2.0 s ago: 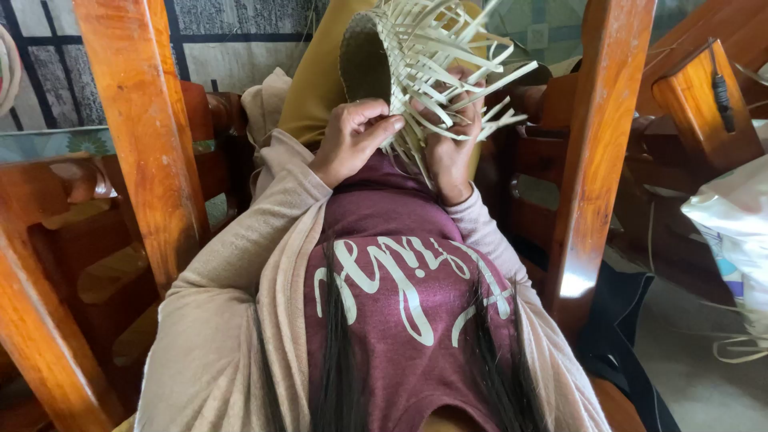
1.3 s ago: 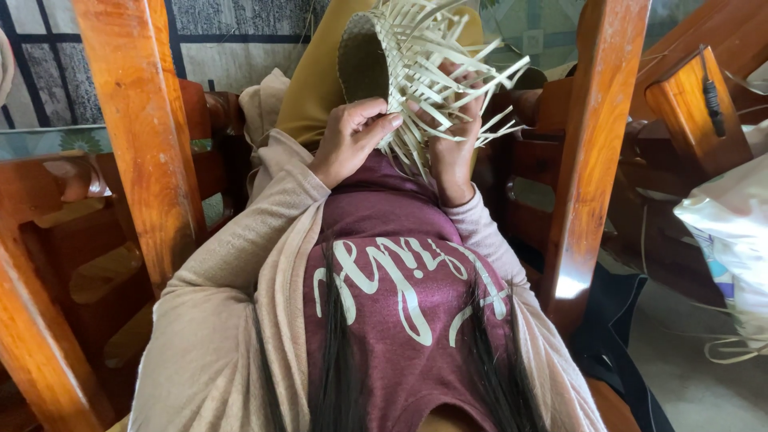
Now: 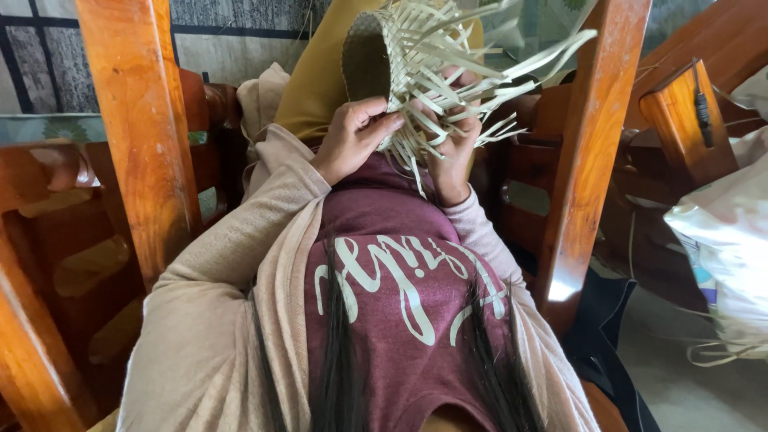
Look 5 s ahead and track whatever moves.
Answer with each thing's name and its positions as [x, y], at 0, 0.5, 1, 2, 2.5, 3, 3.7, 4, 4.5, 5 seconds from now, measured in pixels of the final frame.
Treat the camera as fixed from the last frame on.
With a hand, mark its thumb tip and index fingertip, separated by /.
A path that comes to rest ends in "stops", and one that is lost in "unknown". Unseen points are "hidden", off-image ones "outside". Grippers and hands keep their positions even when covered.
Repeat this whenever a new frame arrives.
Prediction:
woven straw basket with loose strips: [402, 60] [405, 66] [405, 64] [406, 66] [408, 63] [407, 67] [426, 47] [409, 55] [452, 42] [469, 31]
left hand: [400, 118]/[400, 130] [408, 121]/[401, 127] [406, 117]/[399, 131] [408, 110]/[398, 127] [413, 104]/[404, 120] [413, 114]/[402, 127] [430, 106]/[419, 108] [452, 95]/[420, 114] outside outside
right hand: [408, 106]/[431, 93] [415, 108]/[427, 112] [433, 94]/[451, 76] [425, 95]/[449, 74] [430, 98]/[441, 91] [427, 103]/[427, 105] [440, 91]/[461, 90] [438, 99]/[443, 91] [510, 68]/[507, 56] [539, 58]/[534, 59]

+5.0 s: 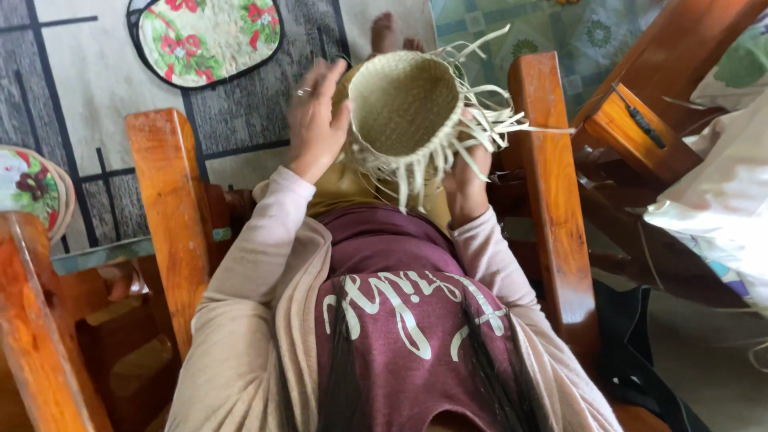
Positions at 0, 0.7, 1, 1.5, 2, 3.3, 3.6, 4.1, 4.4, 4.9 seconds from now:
woven straw basket with loose strips: [406, 108] [405, 94] [400, 100] [393, 98] [400, 103] [380, 105] [378, 105] [399, 103] [379, 109] [426, 63]
left hand: [346, 101]/[340, 62] [392, 119]/[396, 121] [395, 138]/[394, 145] [387, 138]/[387, 148] [389, 141]/[393, 152] [375, 133]/[376, 144] [375, 133]/[376, 144] [397, 141]/[395, 150] [382, 139]/[382, 148] [413, 89]/[412, 104]
right hand: [464, 113]/[461, 115] [663, 131]/[665, 134] [398, 162]/[399, 153] [397, 151]/[390, 164] [396, 164]/[394, 147] [374, 175]/[370, 173] [374, 176]/[370, 174] [395, 169]/[389, 164] [381, 173]/[377, 166] [425, 143]/[418, 138]

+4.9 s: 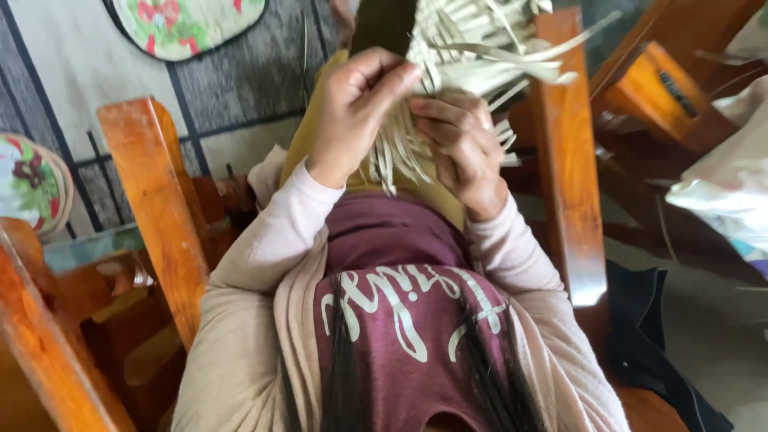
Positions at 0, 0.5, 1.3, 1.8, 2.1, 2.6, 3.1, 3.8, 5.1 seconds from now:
woven straw basket with loose strips: [426, 42] [394, 109] [390, 107] [391, 107] [392, 108] [394, 112] [415, 102] [394, 100] [392, 102]
left hand: [411, 73]/[411, 90] [385, 121]/[384, 128] [389, 128]/[388, 131] [389, 132]/[388, 132] [387, 130]/[385, 130] [392, 123]/[390, 128] [397, 116]/[395, 123] [390, 110]/[381, 125] [392, 131]/[386, 139]
right hand: [426, 140]/[418, 132] [390, 156]/[384, 147] [385, 155]/[380, 147] [382, 156]/[381, 153] [383, 161]/[378, 159] [388, 167]/[383, 163] [401, 150]/[393, 143] [381, 160]/[385, 160] [387, 170]/[378, 163]

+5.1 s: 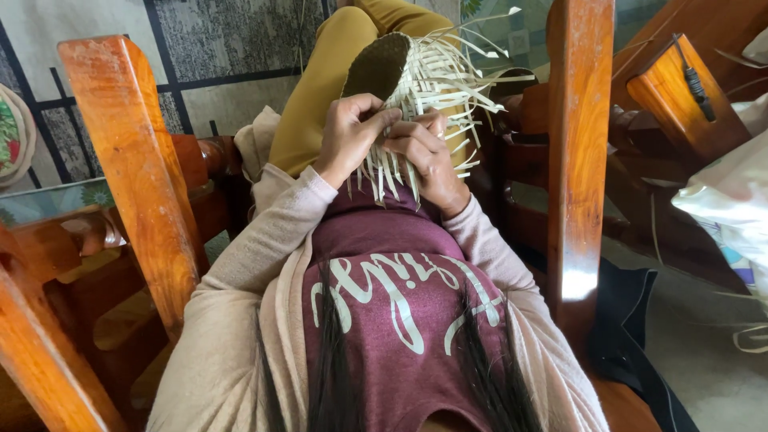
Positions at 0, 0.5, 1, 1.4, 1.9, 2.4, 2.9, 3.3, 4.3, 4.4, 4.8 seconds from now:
left hand: [399, 111]/[391, 118] [398, 106]/[389, 118] [397, 91]/[371, 116] [392, 118]/[394, 112] [394, 110]/[392, 103] [393, 110]/[389, 103] [392, 114]/[391, 117] [396, 120]/[395, 124] [404, 123]/[396, 136] [399, 116]/[396, 133] [389, 98]/[365, 125]
right hand: [393, 156]/[383, 146] [386, 153]/[382, 148] [391, 147]/[393, 143] [397, 138]/[388, 131] [386, 149]/[379, 146] [383, 162]/[373, 153] [402, 143]/[400, 135] [433, 115]/[436, 103] [428, 123]/[433, 124] [424, 120]/[431, 119] [502, 117]/[523, 104]

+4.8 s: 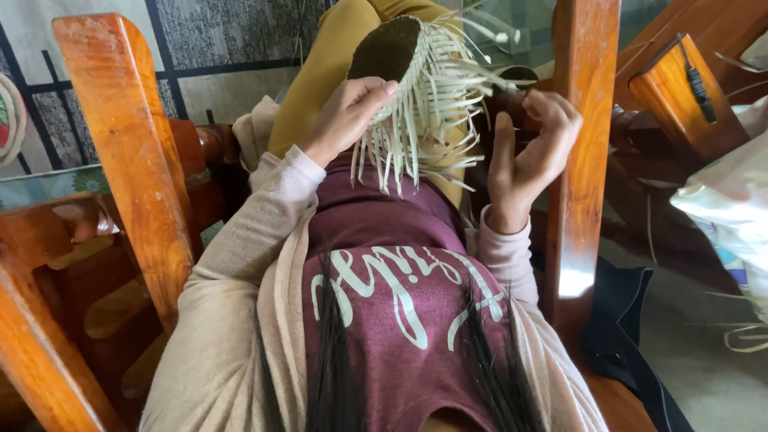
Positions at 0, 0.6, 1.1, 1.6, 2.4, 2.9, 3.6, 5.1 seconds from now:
woven straw basket with loose strips: [410, 77] [419, 66] [413, 65] [409, 66] [406, 70] [409, 77] [418, 71] [432, 65]
left hand: [395, 89]/[369, 115] [410, 108]/[409, 112] [406, 97]/[409, 105] [410, 113]/[407, 113] [407, 102]/[402, 101] [401, 108]/[398, 105] [415, 111]/[409, 107] [409, 77]/[406, 88]
right hand: [510, 109]/[533, 96] [421, 142]/[414, 121] [408, 143]/[400, 135] [408, 135]/[408, 133] [399, 142]/[394, 140] [389, 153]/[388, 155] [411, 147]/[404, 139] [410, 139]/[407, 137]

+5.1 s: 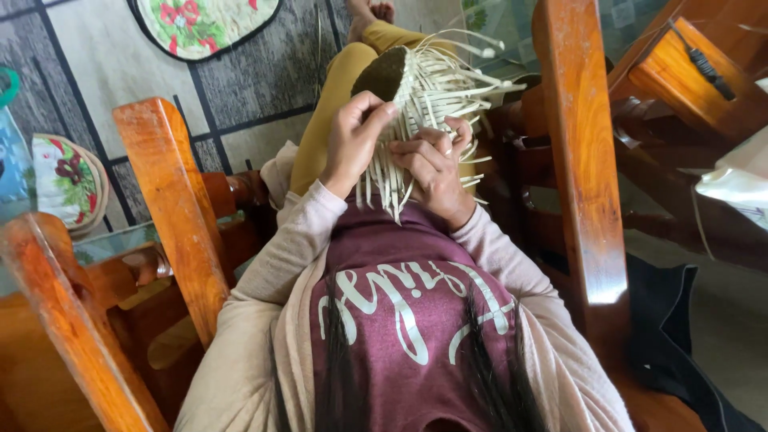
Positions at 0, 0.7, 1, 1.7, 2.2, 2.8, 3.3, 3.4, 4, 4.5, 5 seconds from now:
woven straw basket with loose strips: [408, 94] [401, 97] [399, 98] [411, 90] [391, 103] [389, 104] [392, 102] [392, 103] [389, 108] [392, 103] [394, 102]
left hand: [392, 107]/[391, 116] [380, 91]/[364, 124] [400, 95]/[373, 118] [406, 115]/[406, 116] [394, 123]/[393, 125] [393, 134]/[392, 124] [398, 132]/[395, 125] [398, 133]/[394, 126] [394, 135]/[394, 132] [393, 132]/[388, 131] [392, 123]/[390, 123]
right hand: [394, 162]/[394, 161] [404, 152]/[395, 146] [402, 155]/[391, 148] [420, 141]/[412, 126] [390, 158]/[395, 155] [394, 156]/[394, 149] [387, 160]/[391, 157] [387, 161]/[390, 158] [382, 171]/[383, 167] [393, 164]/[391, 157] [403, 165]/[393, 155]

